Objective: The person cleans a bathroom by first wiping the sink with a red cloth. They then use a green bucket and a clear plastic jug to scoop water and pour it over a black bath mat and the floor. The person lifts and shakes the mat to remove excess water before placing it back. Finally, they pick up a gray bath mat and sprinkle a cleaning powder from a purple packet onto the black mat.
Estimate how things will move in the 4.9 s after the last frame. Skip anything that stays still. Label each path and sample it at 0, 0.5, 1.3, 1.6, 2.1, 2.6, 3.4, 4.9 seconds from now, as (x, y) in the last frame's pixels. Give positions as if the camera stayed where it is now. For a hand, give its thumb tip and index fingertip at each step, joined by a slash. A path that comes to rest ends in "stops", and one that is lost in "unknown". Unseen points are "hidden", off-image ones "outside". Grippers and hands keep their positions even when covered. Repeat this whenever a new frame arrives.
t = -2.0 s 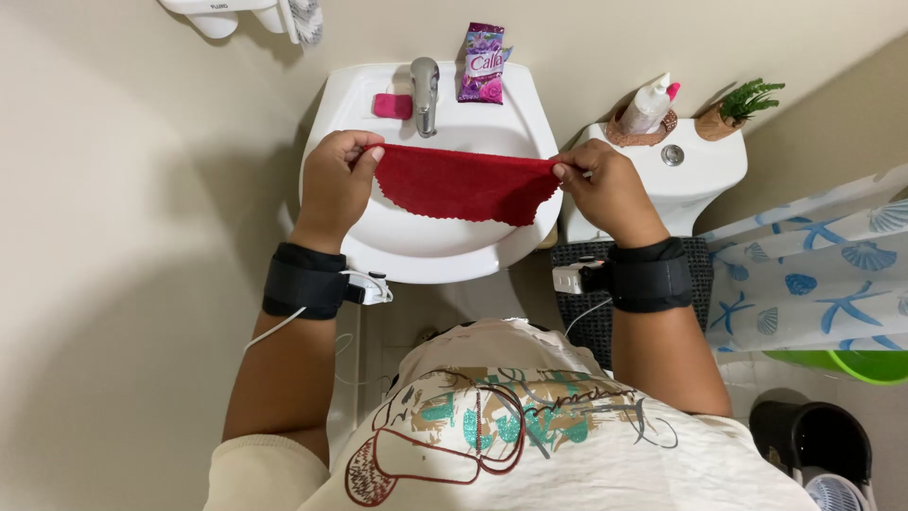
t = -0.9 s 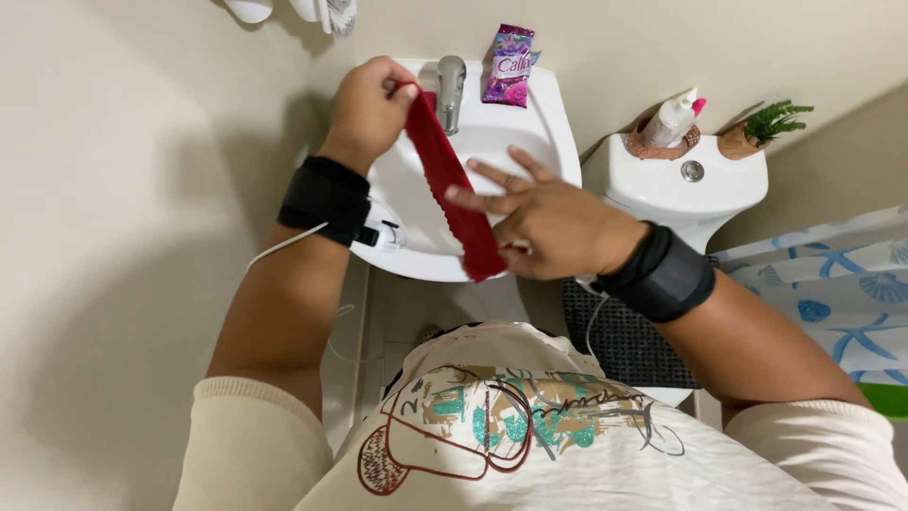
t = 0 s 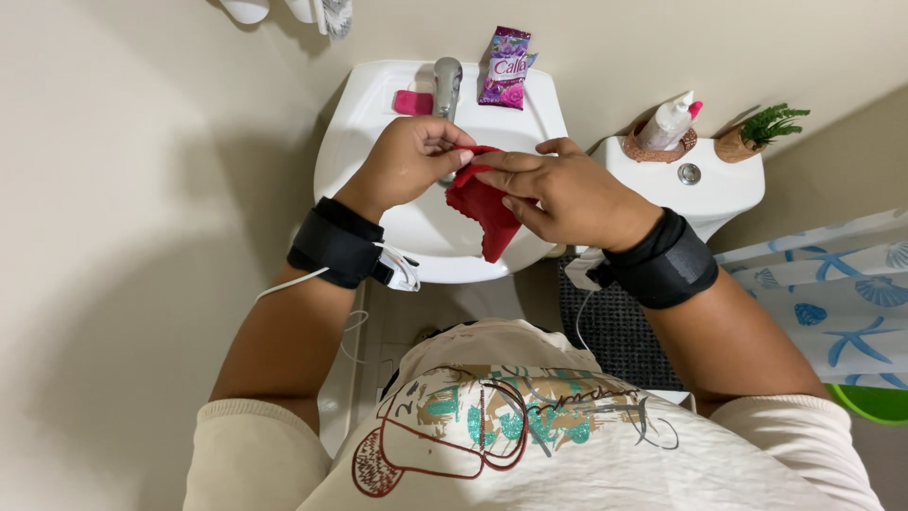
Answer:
red cloth: (485, 203) (489, 215) (490, 185) (482, 206) (462, 173) (424, 186) (342, 138) (351, 151)
left hand: (465, 154)/(471, 148) (468, 160)/(473, 146) (460, 173)/(462, 160) (448, 172)/(448, 161) (427, 186)/(446, 172) (410, 192)/(435, 162) (311, 137)/(310, 100) (487, 144)/(484, 122)
right hand: (511, 208)/(490, 195) (518, 203)/(483, 172) (531, 182)/(528, 163) (519, 172)/(512, 120) (488, 160)/(490, 153) (431, 166)/(429, 143) (419, 170)/(417, 154) (509, 188)/(521, 151)

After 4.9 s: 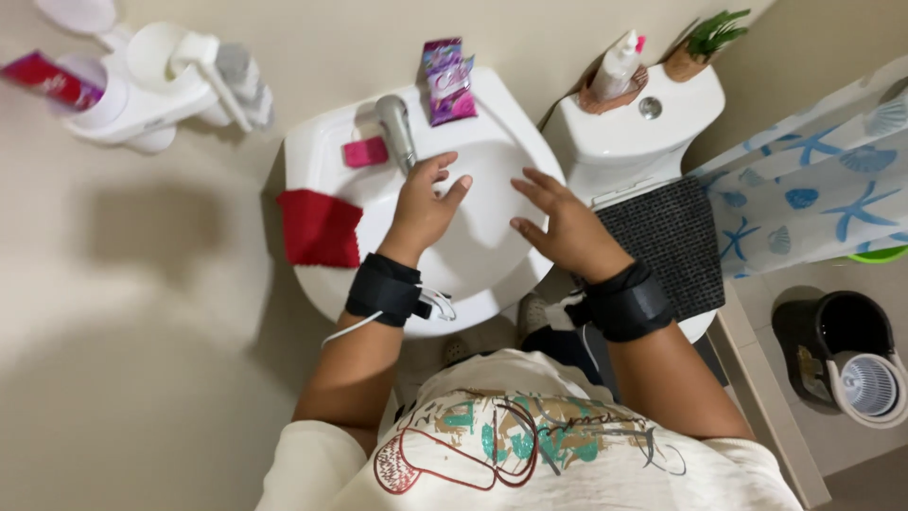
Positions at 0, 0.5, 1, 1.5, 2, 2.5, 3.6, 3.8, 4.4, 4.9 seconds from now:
purple detergent packet: (448, 81) (448, 78) (435, 103) (566, 124) (689, 317) (816, 361) outside outside outside outside
left hand: (469, 181)/(455, 157) (473, 106)/(430, 96) (427, 114)/(418, 110) (549, 127)/(539, 128) (657, 307)/(668, 293) (775, 348)/(810, 339) outside outside outside outside
right hand: (515, 226)/(513, 183) (584, 152)/(580, 142) (616, 133)/(610, 126) (651, 152)/(637, 134) (717, 308)/(679, 281) (837, 365)/(785, 326) outside outside outside outside

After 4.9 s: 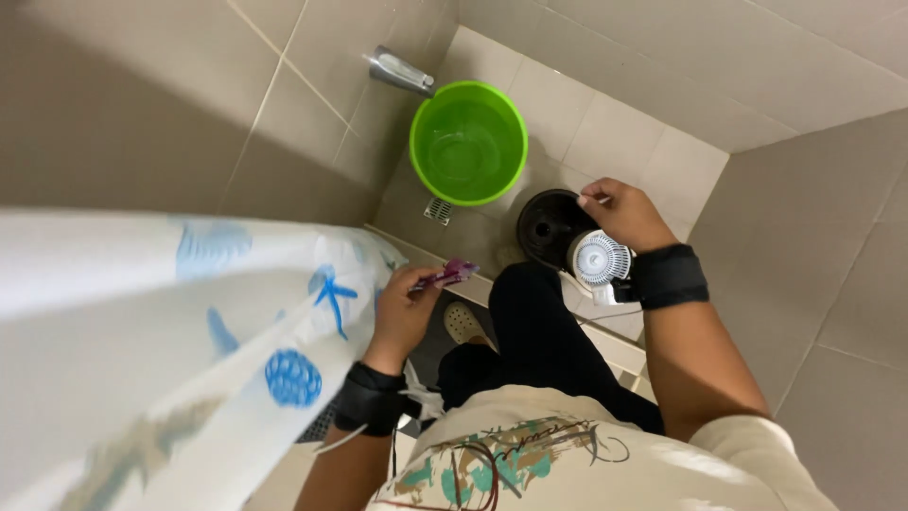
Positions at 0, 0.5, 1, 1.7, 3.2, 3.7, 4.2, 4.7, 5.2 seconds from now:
purple detergent packet: (448, 274) (447, 233) (459, 245) (448, 232) (456, 257) (430, 443) outside outside outside
clear plastic jug: (453, 155) (453, 155) (453, 155) (453, 155) (472, 180) (465, 302) (398, 378) (380, 373) (329, 403)
left hand: (439, 286)/(439, 272) (440, 252)/(438, 239) (454, 261)/(451, 250) (447, 247)/(442, 236) (454, 276)/(449, 262) (429, 456)/(421, 447) outside outside outside
right hand: (582, 202)/(586, 197) (493, 179)/(496, 180) (479, 152)/(479, 140) (472, 150)/(478, 147) (510, 164)/(518, 166) (493, 267)/(496, 250) (428, 351)/(434, 330) (409, 355)/(416, 355) (375, 385)/(372, 377)

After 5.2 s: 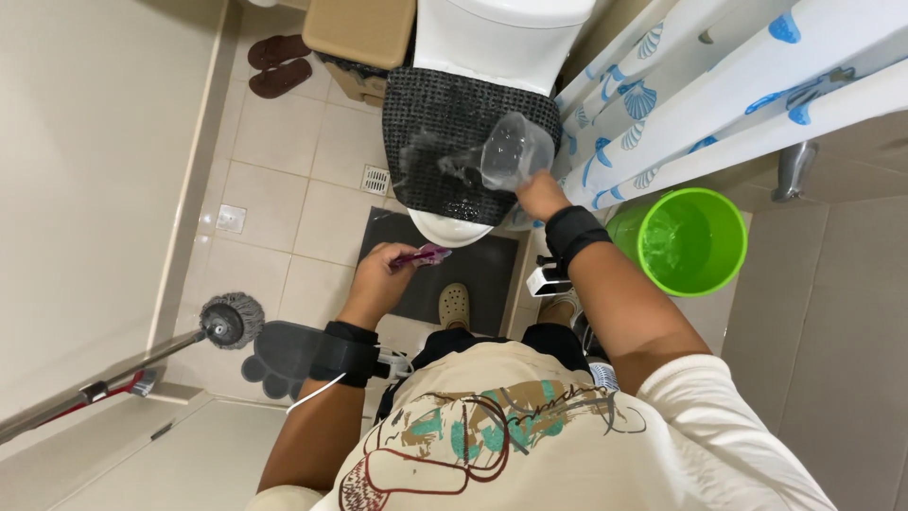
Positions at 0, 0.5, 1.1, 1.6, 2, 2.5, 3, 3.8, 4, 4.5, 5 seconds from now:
purple detergent packet: (423, 255) (427, 253) (442, 235) (544, 256) (638, 272) (672, 273) (637, 269) (626, 277) (576, 274) (465, 265) (424, 253)
clear plastic jug: (516, 152) (522, 88) (541, 234) (601, 272) (679, 270) (681, 274) (661, 251) (683, 270) (641, 270) (539, 225) (561, 175)
left hand: (416, 263)/(416, 252) (419, 259)/(423, 250) (428, 244)/(430, 236) (519, 260)/(516, 253) (605, 277)/(602, 270) (637, 286)/(632, 282) (604, 286)/(602, 282) (591, 283)/(591, 274) (547, 280)/(545, 274) (448, 272)/(442, 269) (414, 262)/(410, 260)
right hand: (524, 195)/(529, 189) (529, 169)/(534, 153) (559, 256)/(567, 246) (613, 288)/(627, 306) (674, 298)/(676, 305) (678, 300)/(684, 300) (678, 272)/(666, 288) (725, 299)/(715, 313) (689, 290)/(690, 314) (573, 233)/(572, 255) (564, 200)/(560, 211)

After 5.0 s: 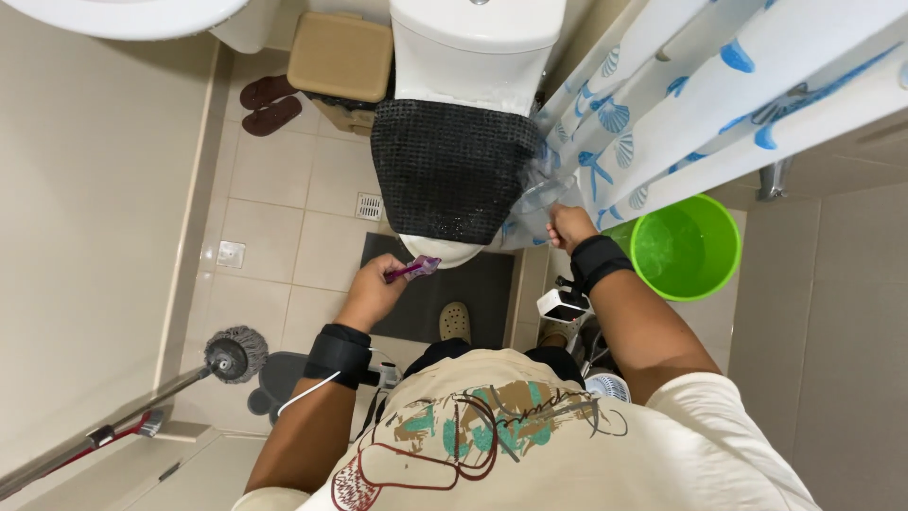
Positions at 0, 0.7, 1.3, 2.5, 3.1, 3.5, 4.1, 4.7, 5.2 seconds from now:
purple detergent packet: (416, 267) (407, 262) (405, 247) (215, 40) outside outside hidden hidden hidden
clear plastic jug: (546, 183) (524, 141) (490, 211) (471, 144) (408, 158) (424, 182) (494, 302) (480, 334) (406, 289)
left hand: (408, 277)/(404, 275) (405, 270)/(399, 269) (399, 251)/(396, 248) (193, 51)/(188, 45) (166, 17)/(157, 3) (170, 61)/(156, 38) (334, 264)/(329, 250) (357, 281)/(355, 283) (346, 282)/(347, 284)
right hand: (552, 208)/(549, 218) (520, 195)/(528, 189) (514, 228)/(521, 232) (504, 164)/(509, 179) (431, 195)/(431, 208) (441, 220)/(439, 228) (513, 343)/(511, 352) (483, 370)/(486, 367) (413, 313)/(417, 318)

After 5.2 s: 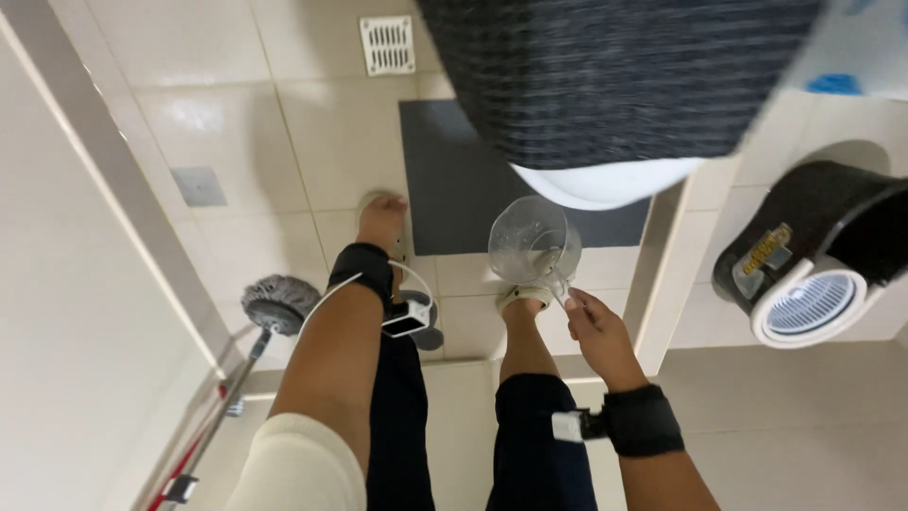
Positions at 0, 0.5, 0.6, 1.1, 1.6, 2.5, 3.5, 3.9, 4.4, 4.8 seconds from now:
clear plastic jug: (535, 244) (508, 227) (505, 224) (501, 221) (511, 226) (577, 310) (565, 381) (528, 360) (512, 324) (479, 278)
gray rectangular bath mat: (490, 192) (490, 192) (490, 192) (490, 192) (492, 179) (532, 220) (262, 293) (311, 263) (369, 214) (392, 199)
left hand: (403, 203)/(403, 203) (416, 198)/(419, 195) (422, 197)/(412, 186) (431, 206)/(411, 187) (431, 200)/(422, 192) (495, 263)/(485, 257) (188, 374)/(197, 346) (255, 364)/(265, 336) (317, 282)/(329, 268) (367, 202)/(379, 196)
right hand: (569, 302)/(567, 294) (547, 292)/(549, 281) (542, 289)/(545, 278) (536, 279)/(540, 271) (543, 282)/(547, 275) (607, 377)/(608, 362) (594, 451)/(600, 413) (559, 423)/(567, 393) (536, 388)/(547, 366) (506, 340)/(516, 325)

